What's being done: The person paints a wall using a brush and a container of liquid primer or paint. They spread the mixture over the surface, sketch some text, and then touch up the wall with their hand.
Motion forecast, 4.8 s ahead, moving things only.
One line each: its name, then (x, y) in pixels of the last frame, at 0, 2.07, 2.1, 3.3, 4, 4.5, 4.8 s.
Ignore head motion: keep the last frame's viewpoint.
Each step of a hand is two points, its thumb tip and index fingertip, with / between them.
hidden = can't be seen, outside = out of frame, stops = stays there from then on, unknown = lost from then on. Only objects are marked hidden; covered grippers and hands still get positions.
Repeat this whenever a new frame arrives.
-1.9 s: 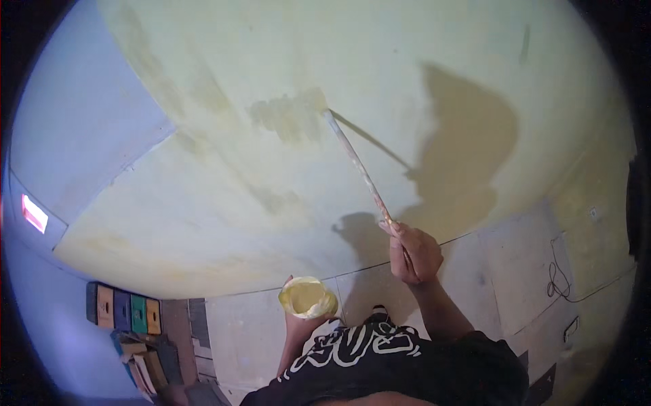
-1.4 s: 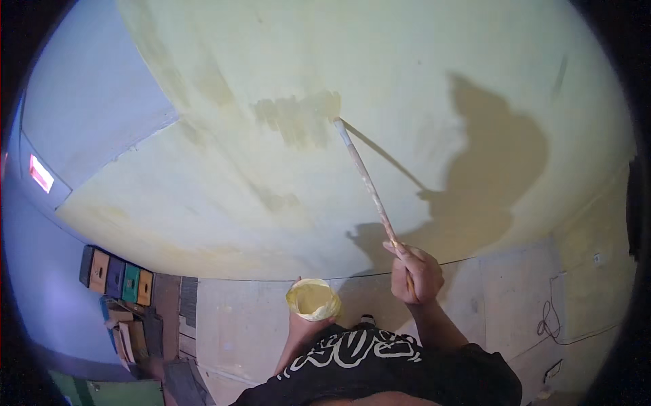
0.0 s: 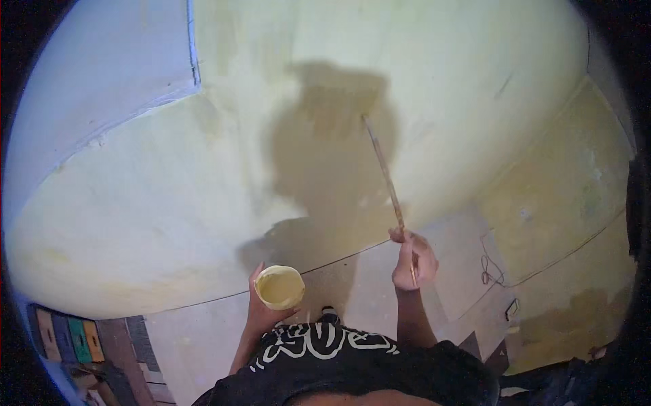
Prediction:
long wooden-handled paintbrush: (392, 191) (362, 273) (361, 275) (343, 285) (340, 288) (340, 277) (345, 282)
small tub of yellow paint: (280, 288) (291, 279) (292, 280) (298, 289) (295, 283) stops
left hand: (301, 311)/(262, 265) (307, 288)/(259, 260) (309, 289)/(259, 261) (311, 302)/(273, 272) (308, 296)/(273, 267) (308, 300)/(273, 271) (308, 301)/(278, 268)
right hand: (408, 241)/(407, 234) (441, 273)/(420, 265) (435, 275)/(415, 269) (372, 282)/(365, 283) (349, 282)/(351, 287) (348, 276)/(349, 276) (359, 276)/(357, 278)

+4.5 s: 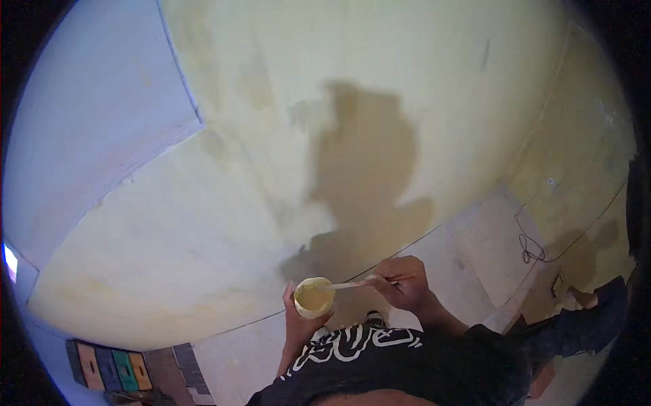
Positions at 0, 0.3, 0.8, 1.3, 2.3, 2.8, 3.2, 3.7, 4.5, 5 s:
long wooden-handled paintbrush: (358, 283) (365, 288) (371, 288) (376, 214) (356, 171) (358, 167) (352, 184) (352, 186) (338, 191) (341, 187)
small tub of yellow paint: (314, 297) (317, 297) (296, 302) (301, 305) stops
left hand: (333, 313)/(293, 284) (333, 314)/(298, 281) (320, 316)/(282, 285) (325, 317)/(283, 290) (324, 316)/(277, 293) (325, 320)/(278, 298) (325, 321)/(279, 297) stops
right hand: (367, 281)/(370, 282) (380, 280)/(380, 283) (422, 266)/(411, 278) (412, 244)/(409, 235) (374, 202)/(376, 195) (373, 199)/(376, 191) (369, 211)/(371, 206) (365, 211)/(367, 205) (359, 220)/(359, 215) (358, 211)/(358, 205)

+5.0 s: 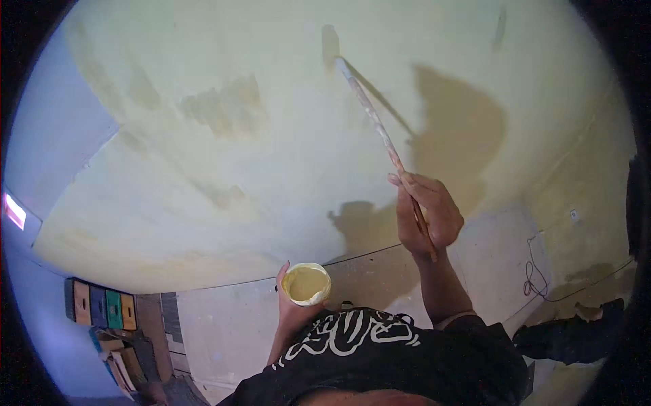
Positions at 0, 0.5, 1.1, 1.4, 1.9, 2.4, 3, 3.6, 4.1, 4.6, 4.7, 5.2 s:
long wooden-handled paintbrush: (391, 149) (393, 154) (381, 243) (344, 263) (288, 293) (264, 318) (224, 347) (160, 321) (132, 294) (103, 312) (103, 310) (94, 285)
small tub of yellow paint: (306, 284) (306, 284) (305, 287) (301, 289) (287, 299) (255, 341) (225, 368) (164, 344) (135, 321) (124, 321) (125, 321) (116, 301)
left hand: (328, 302)/(289, 264) (329, 301)/(287, 264) (326, 301)/(280, 273) (326, 302)/(280, 274) (308, 311)/(263, 288) (280, 351)/(234, 329) (248, 373)/(204, 360) (179, 345)/(150, 342) (145, 327)/(124, 319) (133, 328)/(113, 314) (132, 327)/(115, 315) (122, 306)/(108, 295)
right hand: (404, 184)/(408, 176) (407, 190)/(411, 185) (416, 226)/(415, 231) (355, 253)/(354, 257) (286, 286)/(289, 284) (270, 327)/(262, 307) (232, 278)/(229, 243) (165, 155)/(170, 129) (110, 303)/(113, 286) (104, 315)/(101, 308) (104, 313)/(104, 311) (93, 285)/(95, 285)

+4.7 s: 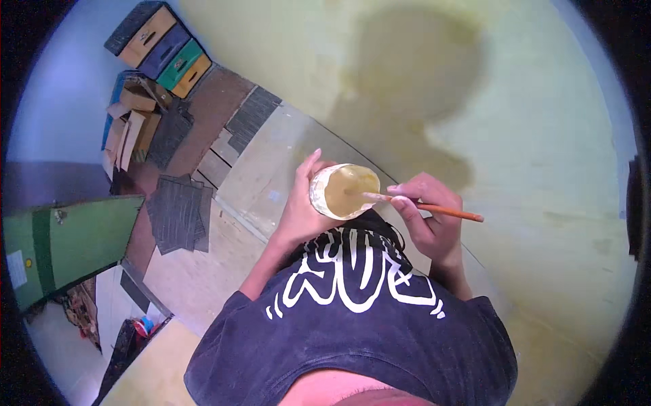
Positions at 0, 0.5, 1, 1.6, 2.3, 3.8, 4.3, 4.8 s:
long wooden-handled paintbrush: (415, 204) (425, 128) (444, 72) (453, 55) (522, 51) (478, 37) (485, 26) (489, 33)
small tub of yellow paint: (345, 191) (348, 139) (360, 66) (369, 32) (371, 33) hidden (376, 34) (376, 37)
left hand: (354, 213)/(315, 151) (358, 162)/(324, 104) (371, 90)/(342, 43) (361, 54)/(371, 17) (354, 50)/(384, 26) unknown
right hand: (394, 198)/(395, 191) (416, 121)/(417, 125) (477, 85)/(477, 81) (491, 90)/(490, 86) (506, 66)/(518, 67) (463, 59)/(472, 51) (455, 47)/(475, 31) (450, 49)/(467, 32)

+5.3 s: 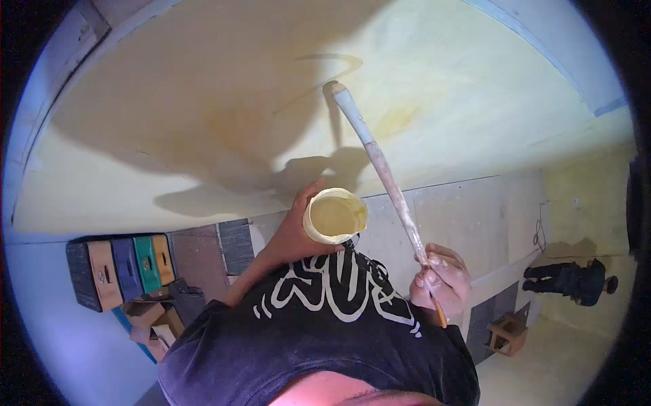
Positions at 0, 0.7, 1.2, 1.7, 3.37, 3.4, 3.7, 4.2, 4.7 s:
long wooden-handled paintbrush: (396, 196) (451, 165) (413, 170) (392, 188) (381, 203) (380, 204) (411, 201) (437, 199) (437, 190)
small tub of yellow paint: (335, 216) (346, 208) (343, 203) (330, 213) (331, 226) (329, 226) (332, 226) (340, 229) (337, 230)
left hand: (341, 249)/(322, 183) (353, 239)/(328, 178) (356, 232)/(319, 179) (343, 242)/(310, 187) (344, 252)/(314, 199) (343, 252)/(313, 200) (345, 252)/(313, 200) (354, 258)/(322, 203) (351, 258)/(321, 202)
right hand: (418, 274)/(423, 272) (470, 257)/(477, 249) (447, 248)/(450, 241) (420, 252)/(423, 251) (404, 248)/(407, 245) (402, 247)/(405, 245) (425, 244)/(427, 241) (448, 250)/(452, 243) (449, 251)/(453, 244)

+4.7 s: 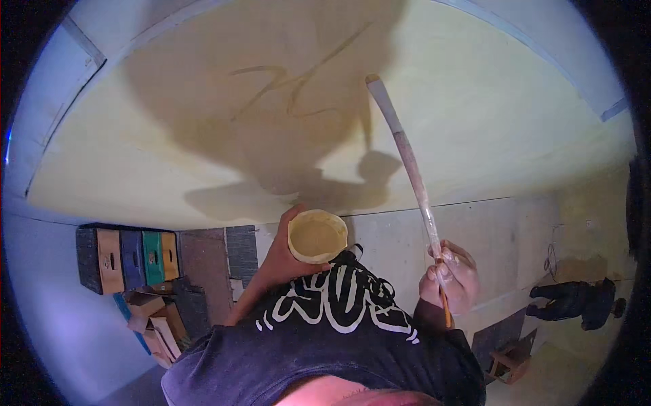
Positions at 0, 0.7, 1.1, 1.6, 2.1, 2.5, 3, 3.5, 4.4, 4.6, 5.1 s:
long wooden-handled paintbrush: (420, 193) (438, 173) (418, 189) (450, 191) (461, 174) (493, 134) (521, 134) (483, 171) (453, 222) (504, 245) (499, 218)
small tub of yellow paint: (317, 236) (321, 234) (323, 233) (339, 234) (361, 231) (365, 227) (347, 225) (328, 223) (320, 228) (330, 232) (330, 240)
left hand: (329, 268)/(304, 206) (336, 265)/(304, 203) (336, 265)/(307, 204) (352, 264)/(319, 205) (378, 260)/(338, 203) (384, 254)/(339, 202) unknown
right hand: (432, 269)/(437, 261) (440, 259)/(452, 259) (437, 270)/(443, 265) (483, 262)/(486, 262) (500, 231)/(501, 232) (534, 211)/(535, 212) (534, 222)/(541, 220) (475, 237)/(486, 235) (442, 269)/(448, 269) (497, 298)/(495, 288) (490, 283)/(501, 273)

